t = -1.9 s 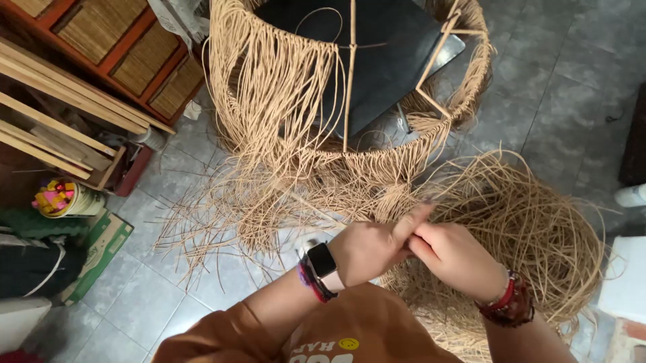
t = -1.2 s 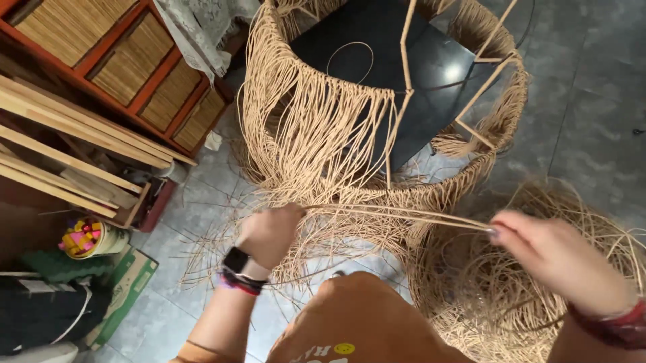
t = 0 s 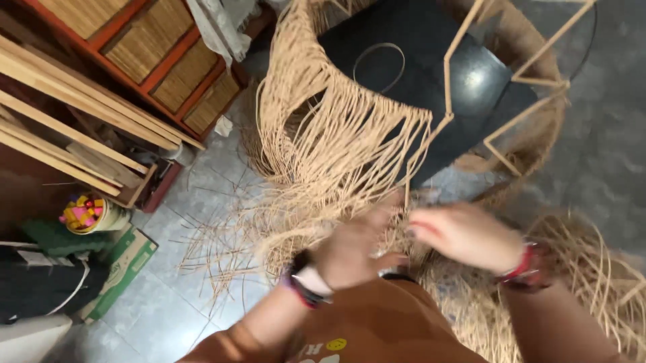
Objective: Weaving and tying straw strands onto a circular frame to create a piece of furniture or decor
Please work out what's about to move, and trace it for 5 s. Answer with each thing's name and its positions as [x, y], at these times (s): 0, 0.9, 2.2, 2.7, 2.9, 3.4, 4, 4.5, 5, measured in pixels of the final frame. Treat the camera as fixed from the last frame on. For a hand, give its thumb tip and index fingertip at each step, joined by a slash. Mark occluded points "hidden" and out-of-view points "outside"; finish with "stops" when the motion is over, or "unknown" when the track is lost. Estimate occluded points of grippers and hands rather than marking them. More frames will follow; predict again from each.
long tan straw strand: [398, 227] [430, 182] [427, 132] [435, 146] [439, 147] [444, 135] [435, 149] [433, 160] [430, 159]
left hand: [394, 249]/[388, 193] [382, 196]/[389, 190] [425, 162]/[425, 148] [433, 165]/[435, 171] [441, 183]/[445, 180] [437, 138]/[431, 134] [432, 177]/[434, 186] [461, 214]/[457, 223] [453, 202]/[446, 215]
right hand: [422, 233]/[428, 240] [493, 170]/[468, 171] [438, 106]/[436, 107] [446, 150]/[444, 122] [448, 168]/[431, 161] [450, 153]/[447, 148] [441, 159]/[440, 158] [441, 154]/[439, 156] [436, 155]/[432, 157]

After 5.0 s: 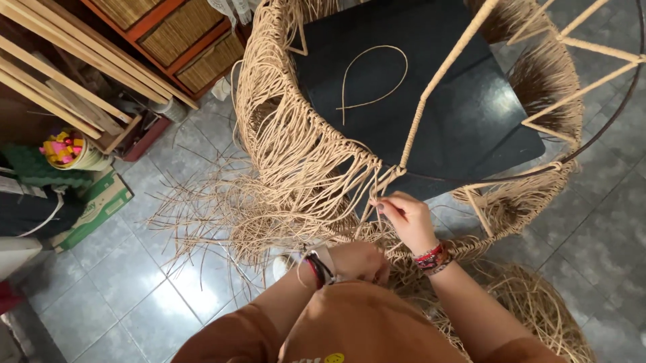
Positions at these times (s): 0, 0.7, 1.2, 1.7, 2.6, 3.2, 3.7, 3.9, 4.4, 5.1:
long tan straw strand: [374, 205] [376, 212] [376, 208] [375, 194] [370, 202] [370, 192] [384, 176] [383, 175] [381, 175] [373, 200]
left hand: [386, 258]/[376, 268] [377, 259]/[370, 273] [373, 271]/[369, 284] [372, 221]/[378, 234] [349, 248]/[350, 252] [363, 201]/[370, 192] [382, 129]/[380, 132] [378, 117]/[376, 124] [374, 108]/[370, 117] [369, 217]/[376, 231]
right hand: [377, 204]/[373, 205] [381, 206]/[376, 202] [382, 207]/[377, 199] [382, 206]/[376, 200] [377, 205]/[371, 199] [366, 208]/[360, 208] [394, 210]/[383, 213] [394, 212]/[383, 215] [396, 214]/[385, 217] [367, 243]/[365, 252]

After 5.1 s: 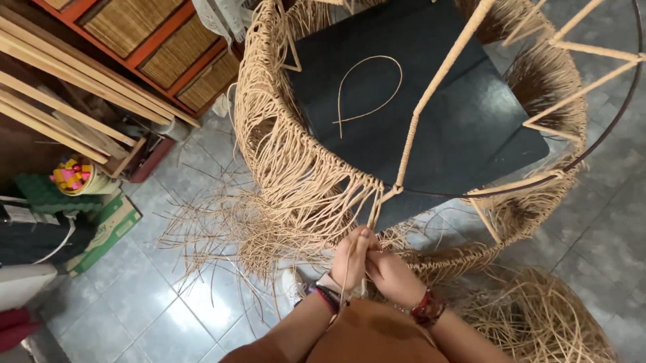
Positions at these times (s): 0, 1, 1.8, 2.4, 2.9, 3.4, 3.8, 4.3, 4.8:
long tan straw strand: [373, 214] [352, 211] stops
left hand: [369, 234]/[378, 248] [346, 285]/[351, 286] outside outside outside outside outside outside outside
right hand: [370, 259]/[368, 268] [389, 326]/[400, 307] outside outside outside outside outside outside outside

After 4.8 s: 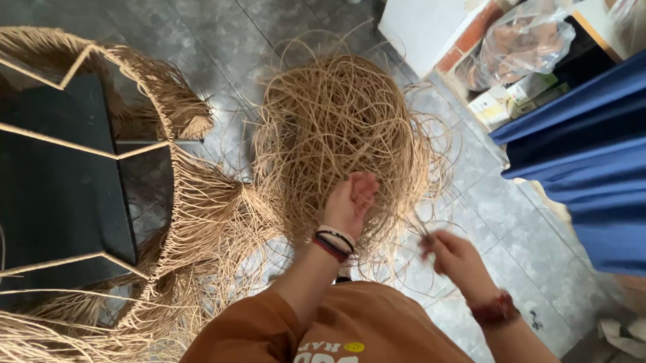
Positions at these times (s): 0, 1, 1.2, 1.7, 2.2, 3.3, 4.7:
long tan straw strand: [414, 222] [401, 232] [398, 197] [405, 197] [386, 209] [397, 185] [398, 215]
left hand: [346, 182]/[360, 179] [373, 187]/[382, 189] [381, 212]/[391, 199] [386, 209]/[393, 197] [380, 193]/[381, 197] [378, 176]/[382, 174] [356, 166]/[364, 166]
right hand: [429, 239]/[418, 246] [428, 226]/[422, 234] [408, 212]/[399, 220] [410, 216]/[406, 228] [393, 214]/[386, 216] [398, 190]/[396, 205] [415, 233]/[408, 250]

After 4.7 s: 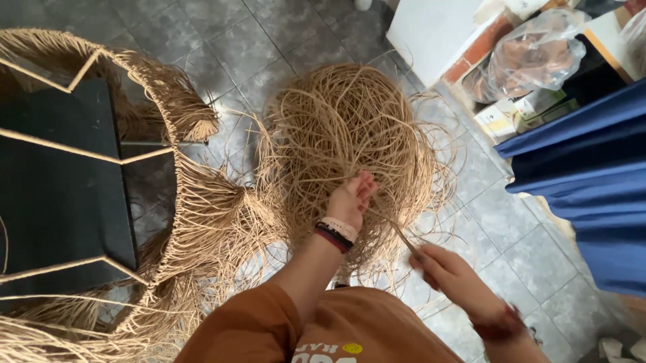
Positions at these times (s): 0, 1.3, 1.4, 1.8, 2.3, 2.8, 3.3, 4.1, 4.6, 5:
long tan straw strand: [398, 230] [385, 215] [388, 229] [385, 238] [288, 275] outside outside outside outside [34, 350]
left hand: [357, 178]/[365, 178] [361, 205]/[368, 208] [358, 210]/[363, 215] [377, 225]/[400, 212] [154, 294]/[178, 276] outside outside outside outside outside
right hand: [414, 251]/[407, 267] [399, 226]/[398, 244] [414, 238]/[415, 253] [397, 247]/[380, 252] [391, 261]/[398, 271] [268, 336]/[275, 324] outside outside [35, 346]/[54, 335] [40, 297]/[49, 289]

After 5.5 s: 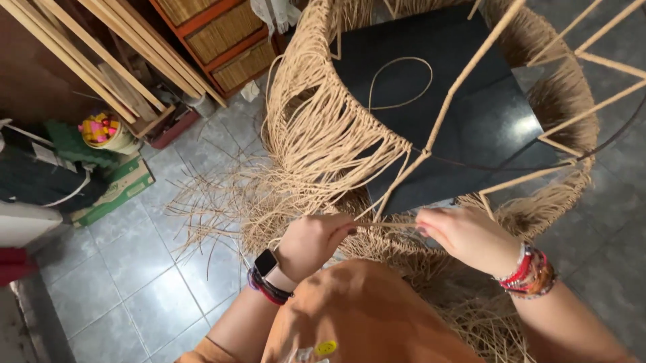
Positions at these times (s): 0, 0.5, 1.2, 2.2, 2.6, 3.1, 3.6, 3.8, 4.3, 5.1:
long tan straw strand: [384, 224] [403, 236] [409, 161] [418, 167] [410, 167] [405, 176] [402, 176] [397, 180] [403, 188] [401, 181]
left hand: [352, 228]/[357, 223] [373, 241]/[372, 203] [403, 183]/[399, 167] [411, 167]/[407, 161] [406, 199]/[400, 201] [410, 213]/[405, 224] [404, 222]/[414, 234] [415, 208]/[408, 204] [406, 230]/[404, 243] [404, 211]/[408, 219]
right hand: [431, 226]/[407, 210] [436, 215]/[426, 212] [421, 146]/[423, 151] [417, 185]/[413, 181] [416, 183]/[410, 182] [410, 181]/[408, 180] [406, 179]/[401, 179] [404, 179]/[400, 178] [409, 185]/[404, 182] [409, 184]/[398, 179]

